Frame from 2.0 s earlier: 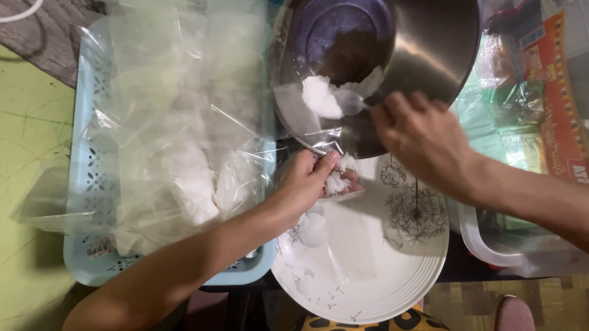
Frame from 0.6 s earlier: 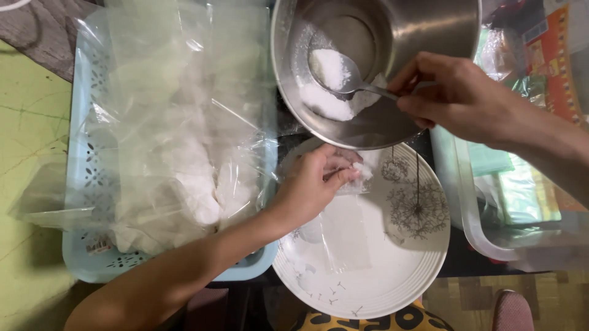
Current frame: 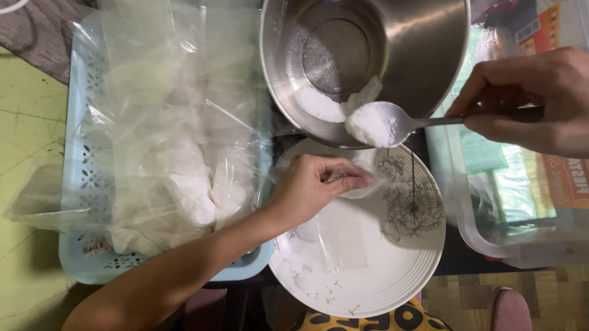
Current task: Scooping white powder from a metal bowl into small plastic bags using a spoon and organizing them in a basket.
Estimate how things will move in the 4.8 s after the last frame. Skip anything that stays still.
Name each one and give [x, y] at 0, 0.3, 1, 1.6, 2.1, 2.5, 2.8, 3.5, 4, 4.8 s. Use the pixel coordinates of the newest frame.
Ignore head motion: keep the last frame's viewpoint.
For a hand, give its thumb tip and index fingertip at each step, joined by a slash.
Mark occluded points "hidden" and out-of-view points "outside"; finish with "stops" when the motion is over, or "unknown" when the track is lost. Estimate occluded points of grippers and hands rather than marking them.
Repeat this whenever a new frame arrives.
metal spoon: [419, 123] [432, 140] [440, 145] [445, 150] [445, 168] [440, 170] [431, 169] [394, 170] [359, 161] [381, 73]
small clear plastic bag: [345, 187] [349, 188] [361, 199] [358, 198] [358, 200] [357, 201] [355, 202] [345, 202] [338, 202] [344, 185]
left hand: [366, 185]/[371, 178] [369, 189]/[369, 185] [368, 189]/[366, 185] [357, 197]/[362, 143] [350, 192]/[359, 133] [355, 194]/[360, 140] [358, 196]/[366, 145] [358, 193]/[365, 166] [346, 182]/[350, 153] [344, 187]/[353, 155]
right hand: [470, 122]/[456, 124] [484, 136]/[468, 138] [491, 142]/[473, 144] [495, 144]/[478, 147] [493, 157]/[479, 168] [482, 157]/[473, 165] [470, 155]/[462, 162] [463, 173]/[451, 179] [392, 175]/[391, 163] [416, 77]/[416, 75]

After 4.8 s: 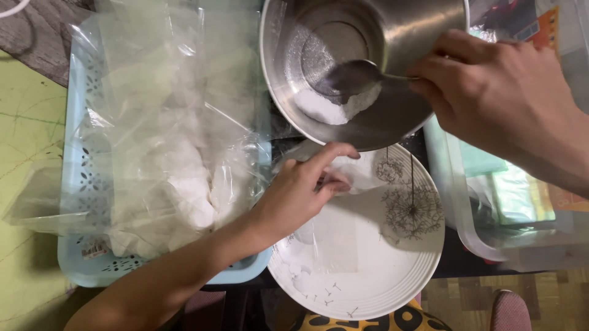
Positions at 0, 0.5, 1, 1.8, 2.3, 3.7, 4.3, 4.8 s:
metal spoon: [382, 77] [363, 76] [375, 74] [385, 98] [342, 110] [426, 121] [440, 160] [440, 158]
small clear plastic bag: [345, 188] [340, 191] [333, 202] [335, 204] [331, 205] [346, 197] stops
left hand: [344, 190]/[354, 158] [332, 188]/[351, 149] [334, 199]/[353, 151] [340, 198]/[357, 150] [340, 197]/[356, 152] [357, 197]/[355, 163] [358, 205]/[359, 160] [360, 206]/[356, 168]
right hand: [417, 81]/[416, 79] [384, 82]/[379, 72] [405, 79]/[423, 87] [411, 101]/[421, 113] [349, 128]/[348, 121] [459, 126]/[456, 121] [476, 154]/[470, 158] [479, 152]/[472, 155]

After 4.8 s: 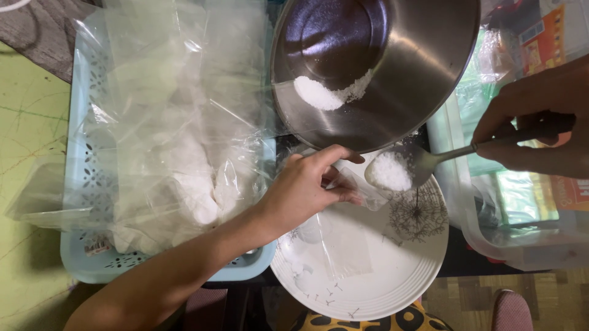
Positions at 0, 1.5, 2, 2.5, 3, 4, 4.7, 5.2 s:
metal spoon: [444, 156] [424, 157] [407, 154] [393, 138] [382, 126] [374, 127] [367, 128] [371, 118]
small clear plastic bag: [353, 197] [347, 200] [351, 197] [348, 196] [343, 225] [348, 207] [330, 241] [330, 241]
left hand: [363, 204]/[359, 166] [360, 201]/[360, 164] [361, 203]/[355, 170] [358, 196]/[361, 170] [360, 215]/[371, 214] [354, 174]/[376, 179] [316, 131]/[319, 99] [291, 12]/[279, 18]
right hand: [483, 151]/[477, 154] [449, 139]/[458, 152] [442, 133]/[444, 140] [456, 129]/[477, 137] [417, 126]/[419, 125] [408, 128]/[404, 124] [403, 134]/[394, 126] [404, 120]/[398, 121]

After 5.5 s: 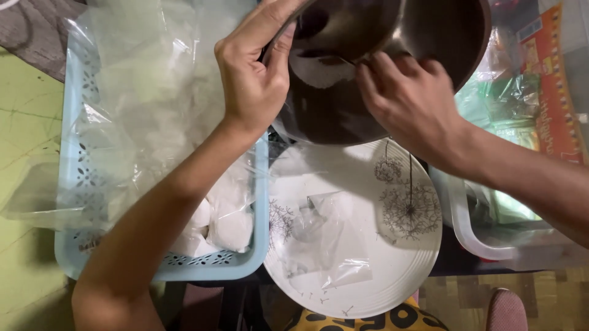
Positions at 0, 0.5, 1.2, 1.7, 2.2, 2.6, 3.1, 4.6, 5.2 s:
metal spoon: [348, 63] [388, 63] [332, 109] [355, 100] [388, 105] [379, 108] [412, 93] [372, 179] [372, 194]
stainless steel bowl: [379, 53] [375, 57] [373, 63] [365, 58] [359, 56] stops
small clear plastic bag: [322, 237] [322, 237] [322, 237] [322, 237] [322, 237] [318, 231] [316, 197] [332, 220] [342, 204]
left hand: [291, 19]/outside [298, 20]/outside [303, 19]/outside [280, 4]/outside [386, 149]/[372, 146] [297, 203]/[318, 193] [337, 162]/[341, 165] [352, 205]/[347, 130] [356, 182]/[352, 137]
right hand: [377, 92]/[363, 64] [416, 76]/[420, 76] [349, 121]/[346, 117] [392, 115]/[381, 105] [418, 111]/[407, 101] [420, 112]/[413, 108] [460, 98]/[445, 92] [407, 177]/[396, 173] [404, 190]/[393, 185]

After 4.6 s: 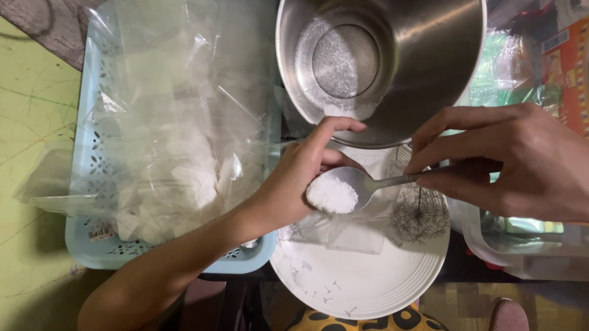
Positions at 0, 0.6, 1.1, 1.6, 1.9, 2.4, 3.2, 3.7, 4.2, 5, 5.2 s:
metal spoon: [385, 182] [384, 197] [382, 201] [388, 203] [433, 152] [448, 145] [394, 163] [431, 120] [426, 111] [393, 125] [384, 125]
small clear plastic bag: [345, 221] [354, 205] [360, 197] [361, 192] [352, 203] [357, 193] [350, 193] [350, 191] [342, 193] [332, 200] [332, 212]
left hand: [364, 207]/[363, 132] [368, 184]/[366, 138] [375, 194]/[374, 143] [363, 194]/[368, 135] [356, 186]/[359, 133] [356, 190]/[358, 131] [361, 189]/[365, 145] [358, 185]/[364, 144] [359, 172]/[370, 166] [344, 173]/[350, 173] [336, 203]/[352, 209]
right hand: [421, 182]/[410, 177] [417, 194]/[406, 189] [422, 196]/[404, 193] [435, 198]/[418, 195] [485, 147]/[464, 142] [499, 143]/[479, 134] [434, 167]/[429, 157] [469, 130]/[464, 122] [459, 119]/[454, 112] [421, 128]/[417, 122] [414, 132]/[410, 125]

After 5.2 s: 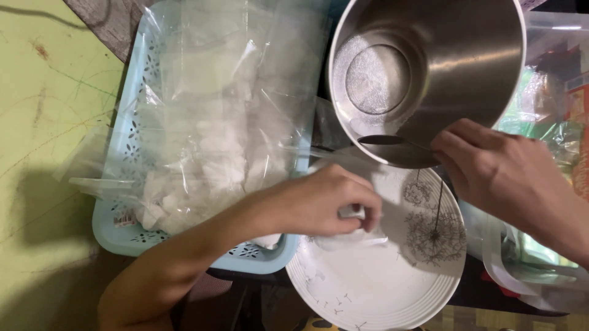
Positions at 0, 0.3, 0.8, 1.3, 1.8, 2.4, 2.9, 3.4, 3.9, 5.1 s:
metal spoon: [410, 143] [395, 141] [417, 97] [411, 122] [383, 119] [376, 124] [366, 106] [405, 99] [444, 134] [429, 154]
stainless steel bowl: [427, 72] [427, 72] [419, 78] [420, 79] [421, 79] [422, 81] [421, 82] [416, 75] stops
small clear plastic bag: [354, 221] [346, 189] [343, 188] [345, 188] [344, 188] [345, 189] [343, 193] [343, 198] [353, 189] [354, 190]
left hand: [359, 212]/[374, 220] [351, 153]/[356, 153] [338, 179]/[369, 158] [330, 181]/[367, 154] [340, 181]/[366, 165] [338, 182]/[368, 167] [339, 183]/[368, 168] [353, 178]/[375, 142] [374, 180]/[370, 113] [372, 183]/[374, 113]
right hand: [439, 152]/[435, 145] [441, 153]/[424, 146] [473, 100]/[470, 114] [440, 116]/[442, 124] [402, 126]/[399, 130] [390, 129]/[396, 136] [371, 114]/[363, 110] [435, 110]/[424, 110] [471, 135]/[463, 127] [450, 154]/[450, 149]

